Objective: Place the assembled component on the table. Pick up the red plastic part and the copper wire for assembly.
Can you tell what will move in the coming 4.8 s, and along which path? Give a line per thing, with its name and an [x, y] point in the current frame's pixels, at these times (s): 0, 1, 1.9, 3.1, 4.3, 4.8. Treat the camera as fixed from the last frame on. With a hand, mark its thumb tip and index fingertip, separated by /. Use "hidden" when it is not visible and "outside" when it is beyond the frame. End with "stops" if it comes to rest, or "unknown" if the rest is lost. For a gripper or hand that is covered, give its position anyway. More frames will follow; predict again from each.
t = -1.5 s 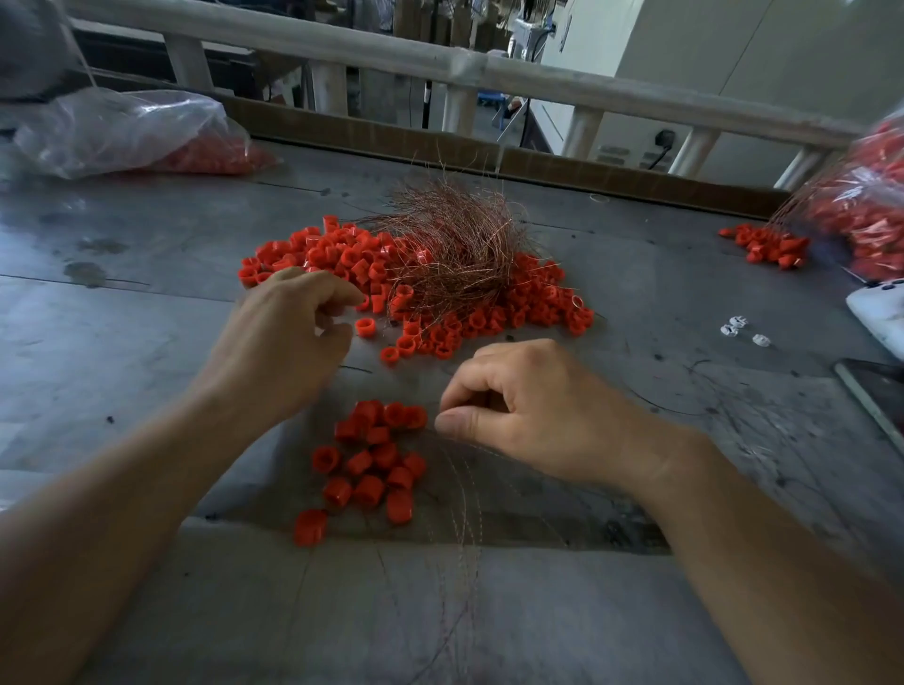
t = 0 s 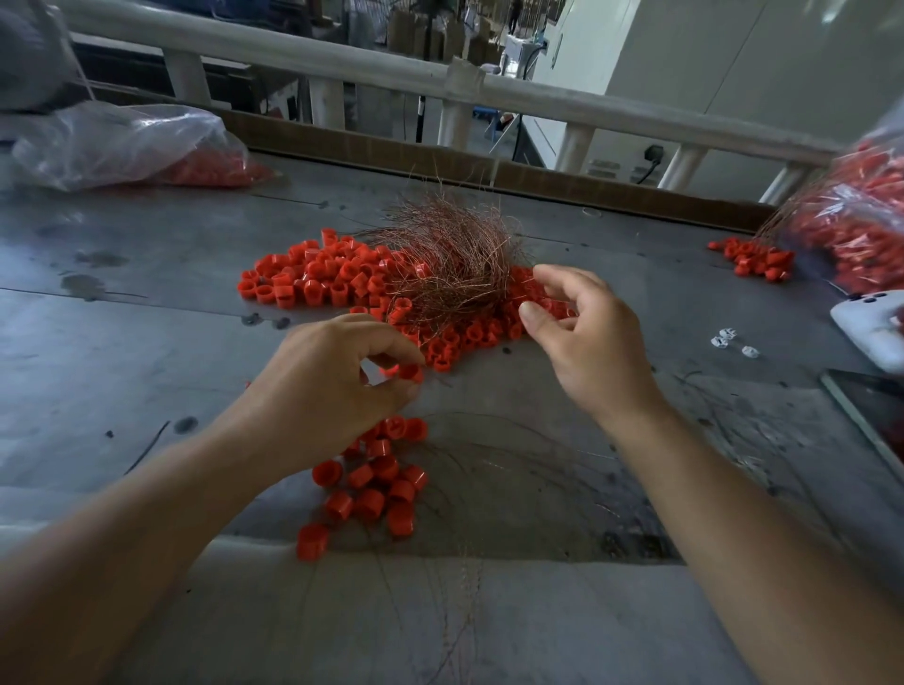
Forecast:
left hand: [423, 384]/[441, 366] [463, 369]/[458, 353] [441, 373]/[449, 331] [453, 392]/[444, 337] [416, 361]/[451, 316] [420, 376]/[462, 341]
right hand: [521, 300]/[531, 258] [444, 361]/[463, 305] [474, 325]/[467, 327] [446, 359]/[436, 358] [467, 348]/[468, 331] [454, 362]/[483, 333]

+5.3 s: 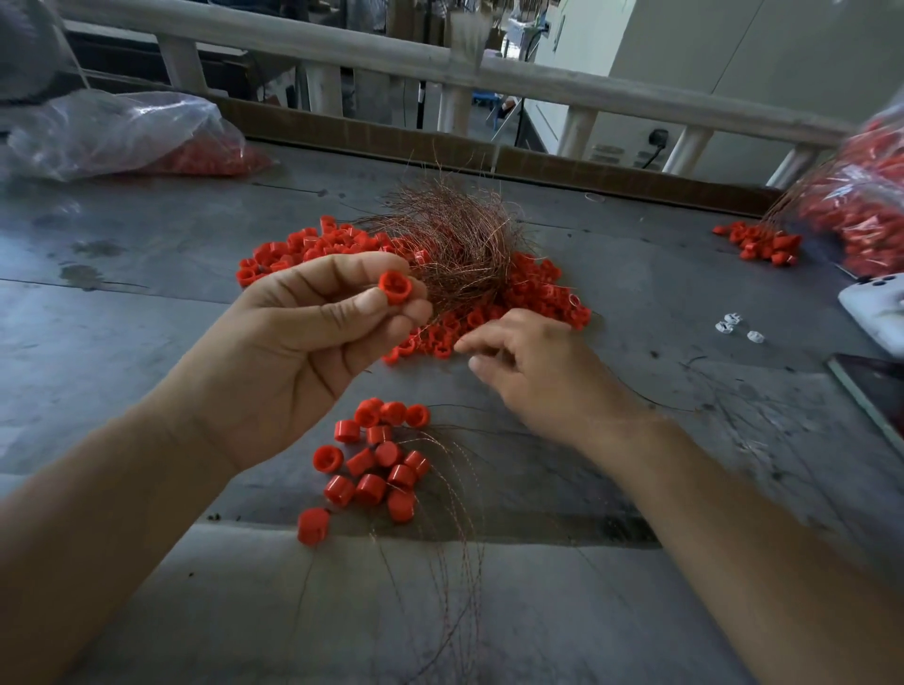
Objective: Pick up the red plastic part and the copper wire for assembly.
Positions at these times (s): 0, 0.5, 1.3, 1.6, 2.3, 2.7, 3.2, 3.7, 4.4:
red plastic cap: [395, 287] [407, 296] [429, 338] [433, 344] [430, 344] [433, 347] [434, 352] [437, 360] [448, 378]
small red plastic insert: hidden [472, 362] [481, 324] [476, 323] [440, 343] [440, 345] [440, 352] [442, 360] hidden
thin copper wire: hidden hidden [461, 392] [461, 396] [448, 398] [453, 402] [456, 410] hidden hidden
left hand: [379, 316]/[409, 280] [389, 323]/[422, 290] [418, 358]/[445, 335] [417, 367]/[455, 342] [427, 372]/[452, 343] [432, 373]/[454, 347] [430, 376]/[456, 346] [426, 388]/[457, 358] [479, 412]/[480, 306]
right hand: [466, 350]/[446, 339] [464, 351]/[453, 325] [477, 323]/[458, 312] [471, 323]/[458, 314] [428, 360]/[425, 332] [430, 359]/[427, 331] [429, 371]/[426, 340] [423, 378]/[431, 349] [435, 386]/[421, 375]

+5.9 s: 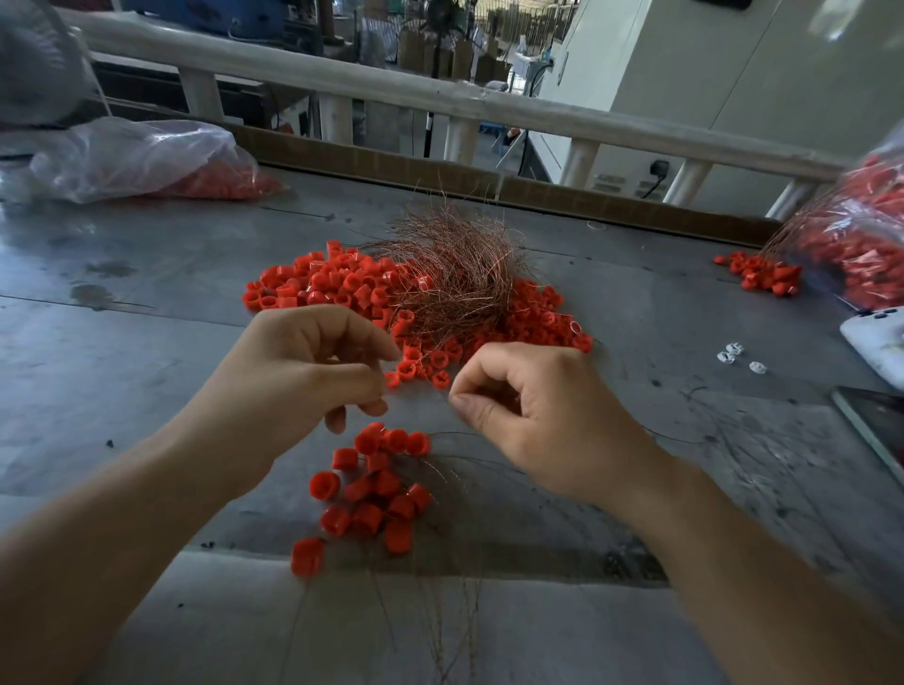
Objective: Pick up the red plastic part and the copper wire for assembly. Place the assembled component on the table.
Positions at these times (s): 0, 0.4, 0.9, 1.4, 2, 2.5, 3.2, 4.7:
red plastic cap: hidden [363, 326] [370, 332] [375, 337] hidden hidden hidden [417, 358]
thin copper wire: [446, 394] [441, 436] hidden hidden hidden hidden hidden hidden
thin copper wire: hidden hidden hidden hidden hidden hidden [498, 314] [467, 347]
left hand: [380, 395]/[402, 373] [365, 365]/[384, 373] [364, 357]/[375, 270] [345, 352]/[372, 330] [401, 353]/[400, 352] [410, 369]/[411, 363] [392, 366]/[422, 346] [431, 389]/[444, 339]
right hand: [443, 397]/[447, 409] [430, 434]/[434, 437] [440, 422]/[448, 429] [441, 417]/[451, 423] [486, 365]/[480, 331] [492, 343]/[493, 304] [507, 313]/[501, 285] [475, 342]/[473, 347]

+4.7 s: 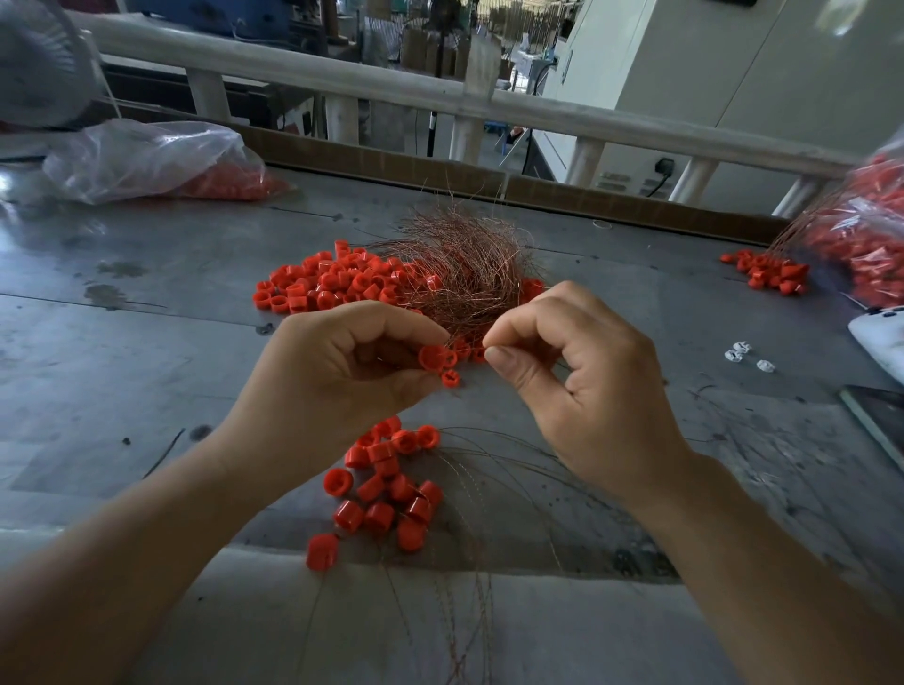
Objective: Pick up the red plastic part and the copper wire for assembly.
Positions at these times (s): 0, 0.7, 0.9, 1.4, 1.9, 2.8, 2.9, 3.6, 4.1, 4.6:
red plastic cap: [432, 357] [433, 369] [436, 367] [452, 354] [452, 357] [448, 356] [453, 363] [454, 376] [460, 380] [460, 384]
thin copper wire: [479, 346] [457, 372] [459, 372] [473, 358] [474, 359] [478, 373] [477, 384] [496, 425] [502, 430] [506, 434]
left hand: [445, 387]/[457, 338] [462, 402]/[457, 357] [468, 418]/[469, 356] [428, 377]/[465, 318] [433, 383]/[468, 320] [425, 389]/[465, 348] [436, 394]/[472, 358] [440, 402]/[469, 372] [452, 404]/[473, 368] [454, 410]/[473, 372]
right hand: [486, 341]/[485, 346] [457, 368]/[458, 372] [462, 368]/[461, 373] [477, 355]/[474, 362] [477, 355]/[474, 362] [477, 371]/[499, 340] [455, 387]/[495, 352] [545, 351]/[532, 331] [525, 356]/[528, 345] [523, 354]/[519, 337]

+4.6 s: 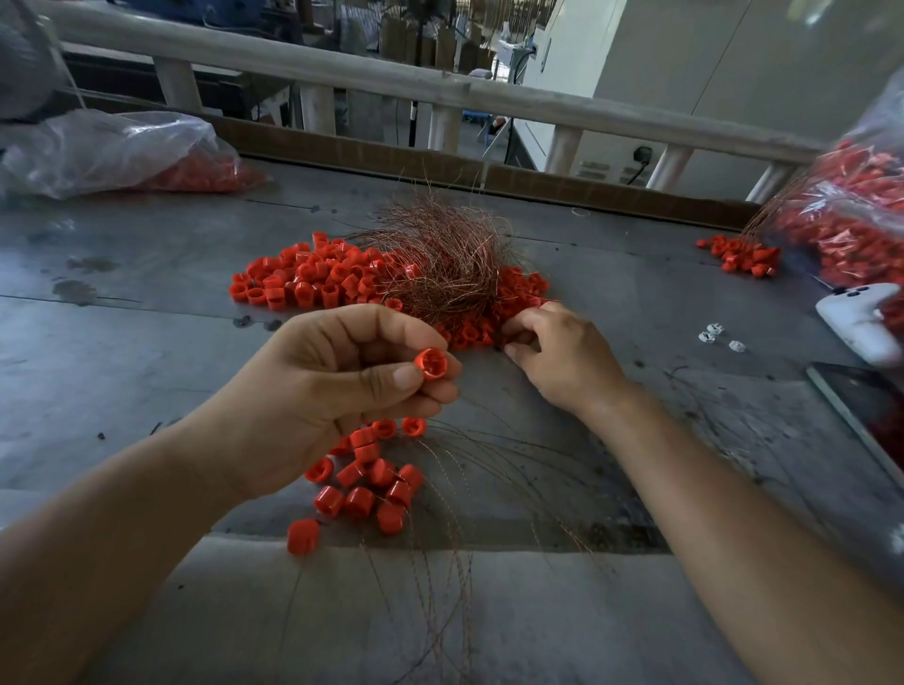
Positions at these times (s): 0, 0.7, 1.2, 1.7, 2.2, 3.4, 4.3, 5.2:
small red plastic insert: hidden [471, 335] [450, 331] [440, 350] [433, 363] [428, 365] [433, 378] hidden
thin copper wire: [476, 410] [469, 405] [467, 407] [468, 410] [469, 422] [468, 433] [477, 451] hidden
left hand: [423, 387]/[444, 351] [413, 379]/[441, 352] [409, 377]/[446, 348] [413, 379]/[446, 351] [418, 385]/[435, 357] [414, 386]/[431, 356] [425, 392]/[447, 342] [463, 412]/[462, 312]
right hand: [502, 339]/[498, 323] [450, 363]/[450, 329] [438, 354]/[437, 319] [421, 378]/[425, 340] [418, 385]/[413, 351] [418, 384]/[413, 340] [408, 393]/[390, 321] [413, 386]/[411, 375]

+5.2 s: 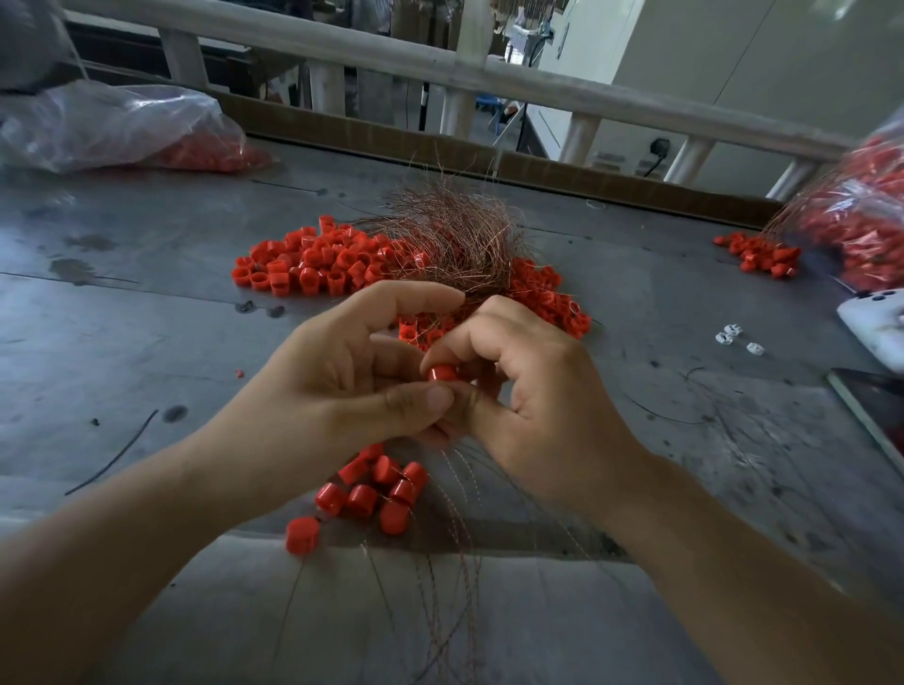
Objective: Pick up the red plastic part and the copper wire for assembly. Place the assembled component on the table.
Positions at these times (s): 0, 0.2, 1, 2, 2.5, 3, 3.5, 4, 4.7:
red plastic cap: [444, 374] hidden hidden [365, 428] [365, 428] hidden hidden hidden hidden
red plastic cap: hidden hidden hidden [349, 327] [370, 332] [394, 337] [423, 343] [442, 361] [443, 368]
left hand: [478, 415]/[477, 306] [450, 375]/[464, 292] [401, 364]/[427, 333] [333, 323]/[363, 285] [345, 316]/[351, 305] [436, 368]/[447, 360] [433, 355]/[443, 337] [448, 377]/[459, 356] [458, 376]/[468, 367]
right hand: [421, 383]/[420, 370] [395, 405]/[403, 348] [442, 384]/[439, 394] [419, 399]/[434, 407] [423, 399]/[439, 408] [445, 376]/[455, 380] [458, 355]/[463, 360] [462, 342]/[441, 309] [495, 299]/[489, 289]

